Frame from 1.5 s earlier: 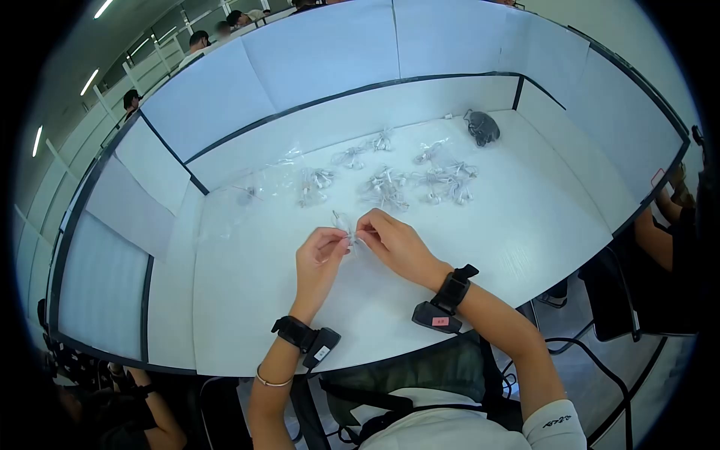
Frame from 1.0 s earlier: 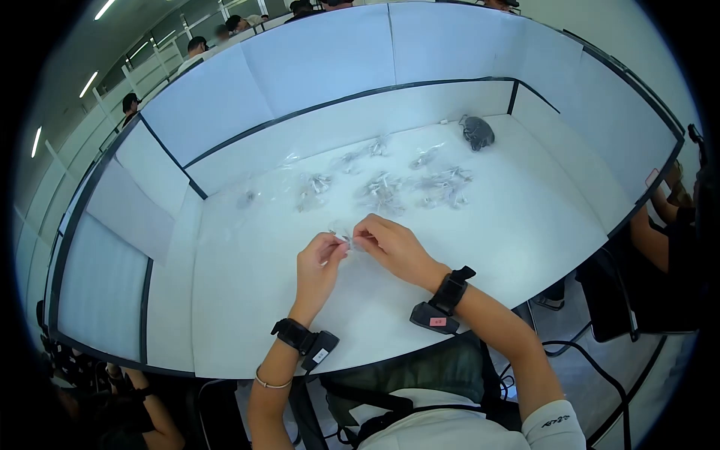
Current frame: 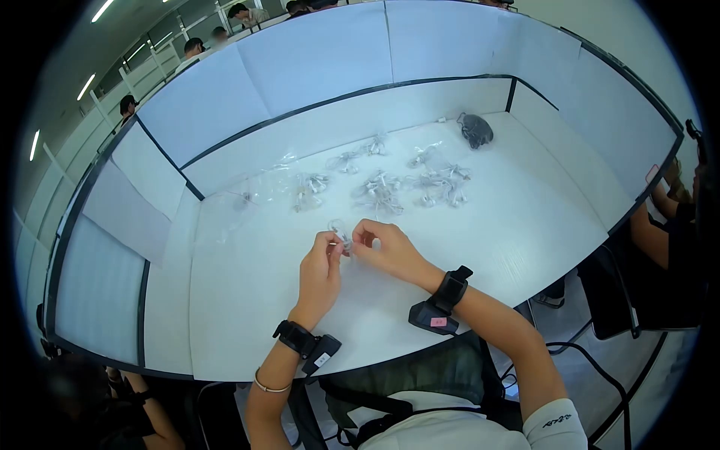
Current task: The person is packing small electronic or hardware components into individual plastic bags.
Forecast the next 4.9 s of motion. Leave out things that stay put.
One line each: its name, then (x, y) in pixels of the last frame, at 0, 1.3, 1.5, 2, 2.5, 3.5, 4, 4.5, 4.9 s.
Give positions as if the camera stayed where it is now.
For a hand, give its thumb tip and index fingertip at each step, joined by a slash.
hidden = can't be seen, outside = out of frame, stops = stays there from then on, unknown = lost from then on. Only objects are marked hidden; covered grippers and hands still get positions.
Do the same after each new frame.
white wired earphones: (344, 242) (337, 243) (334, 252) (338, 248) (341, 243) stops
left hand: (339, 245)/(337, 240) (330, 236)/(330, 239) (319, 233)/(324, 235) (326, 233)/(335, 235) (333, 238)/(334, 234) (345, 246)/(338, 239) (347, 247)/(343, 240) (344, 249)/(342, 242) (340, 246)/(339, 241)
right hand: (355, 250)/(359, 245) (350, 254)/(353, 251) (347, 257)/(352, 250) (353, 255)/(355, 252) (353, 243)/(356, 241) (357, 242)/(357, 240) (354, 240)/(353, 241) (354, 240)/(355, 238) (359, 233)/(359, 229)

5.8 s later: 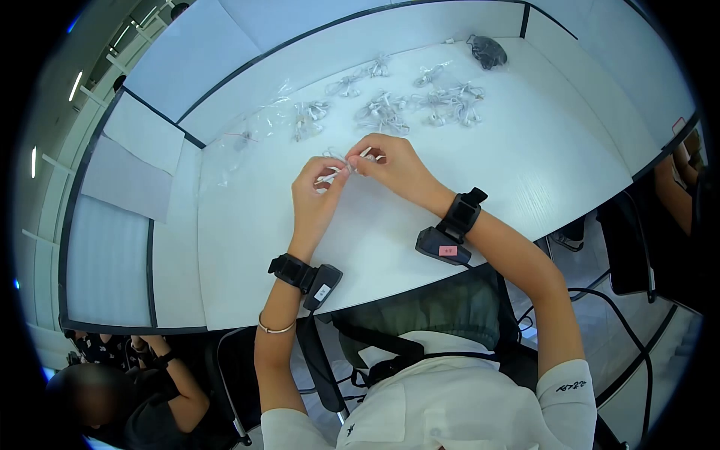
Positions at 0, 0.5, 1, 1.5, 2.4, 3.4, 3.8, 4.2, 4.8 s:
white wired earphones: (345, 164) (341, 166) (344, 165) (343, 165) (349, 174) (352, 182) stops
right hand: (356, 163)/(355, 158) (356, 166)/(358, 159) (356, 172)/(356, 159) (354, 173)/(354, 161) (360, 179)/(343, 170) (362, 181)/(364, 172) (361, 185)/(363, 176) (363, 189)/(363, 179) (352, 179)/(350, 165)

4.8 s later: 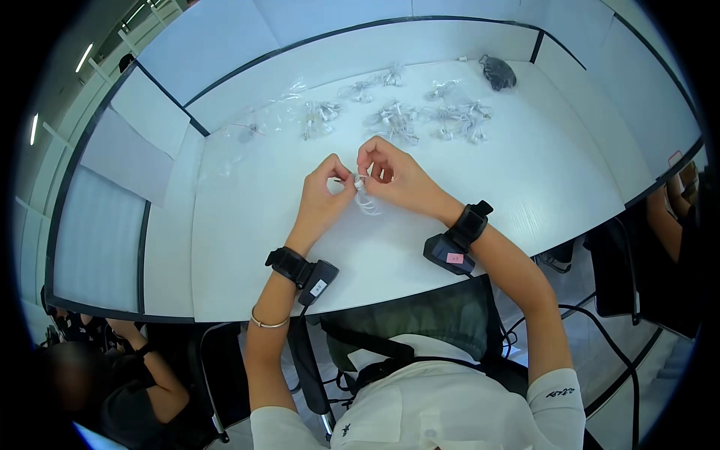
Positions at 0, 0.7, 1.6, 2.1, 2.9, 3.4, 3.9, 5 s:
white wired earphones: (360, 187) (354, 175) (354, 175) (349, 180) (355, 175) (352, 177) (350, 161) (360, 151)
left hand: (355, 177)/(345, 179) (344, 172)/(345, 162) (341, 174)/(339, 169) (339, 177)/(335, 167) (347, 173)/(344, 179) (330, 158)/(335, 170) (326, 156)/(332, 163) (252, 87)/(263, 87)
right hand: (365, 182)/(365, 167) (365, 174)/(364, 166) (369, 182)/(363, 164) (366, 191)/(365, 182) (372, 180)/(373, 170) (365, 193)/(349, 167) (368, 167)/(372, 160) (382, 156)/(382, 178)

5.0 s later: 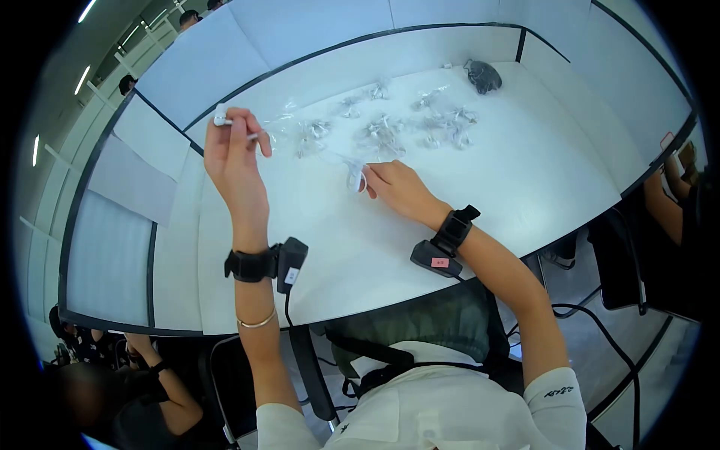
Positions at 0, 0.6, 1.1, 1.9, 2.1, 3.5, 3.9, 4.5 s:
white wired earphones: (343, 166) (323, 146) (319, 145) (259, 145) (339, 157) (363, 164) (369, 156) (357, 153)
left hand: (238, 117)/(248, 115) (317, 90)/(332, 97) (214, 84)/(234, 76) (221, 92)/(240, 85) (287, 89)/(307, 92) (257, 158)/(266, 154) (263, 176)/(269, 174) (356, 171)/(349, 160)
right hand: (367, 169)/(370, 189) (346, 201)/(340, 158) (359, 182)/(361, 167) (343, 204)/(334, 169) (343, 211)/(333, 185) (369, 176)/(362, 160) (366, 176)/(364, 129) (361, 177)/(355, 133)

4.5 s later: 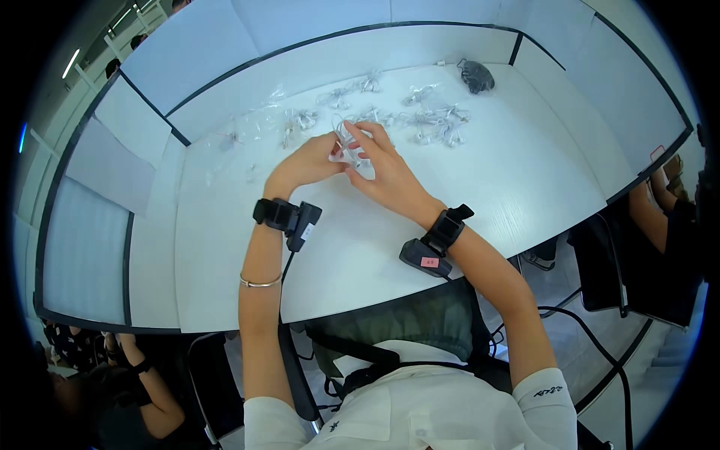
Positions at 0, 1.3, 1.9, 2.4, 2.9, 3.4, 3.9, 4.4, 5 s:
white wired earphones: (348, 146) (340, 162) (341, 153) (332, 153) (327, 152) (330, 161) (338, 166) (346, 173) (346, 171)
left hand: (344, 165)/(338, 152) (331, 166)/(331, 185) (312, 158)/(328, 155) (294, 155)/(309, 148) (294, 153)/(306, 155) (301, 154)/(311, 159) (314, 155)/(326, 162) (332, 164)/(338, 179) (325, 160)/(329, 174)
right hand: (352, 171)/(348, 125) (348, 181)/(343, 161) (354, 161)/(358, 149) (361, 157)/(352, 147) (356, 169)/(349, 156) (358, 171)/(342, 158) (353, 174)/(353, 156) (356, 169)/(371, 167) (367, 155)/(381, 155)

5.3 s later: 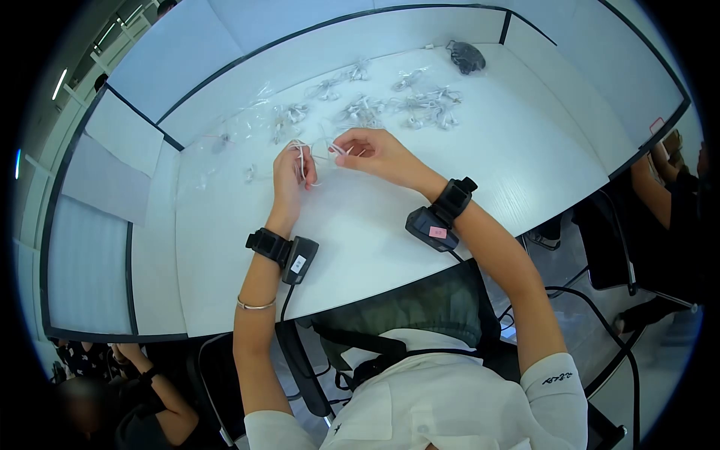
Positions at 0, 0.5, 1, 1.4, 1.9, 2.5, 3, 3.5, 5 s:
white wired earphones: (323, 155) (331, 155) (339, 157) (323, 159) (322, 165) (334, 157) (348, 134) (353, 135) (310, 183)
left hand: (295, 150)/(308, 156) (306, 148)/(315, 159) (315, 152)/(327, 162) (293, 148)/(314, 147) (297, 151)/(320, 149) (294, 151)/(314, 147) (300, 150)/(312, 157) (305, 154)/(313, 159) (289, 143)/(301, 142)
right hand: (339, 162)/(339, 155) (355, 151)/(355, 142) (365, 143)/(368, 134) (341, 159)/(337, 147) (343, 174)/(337, 155) (351, 147)/(360, 142) (381, 103)/(391, 103) (398, 84)/(400, 106) (347, 183)/(334, 180)

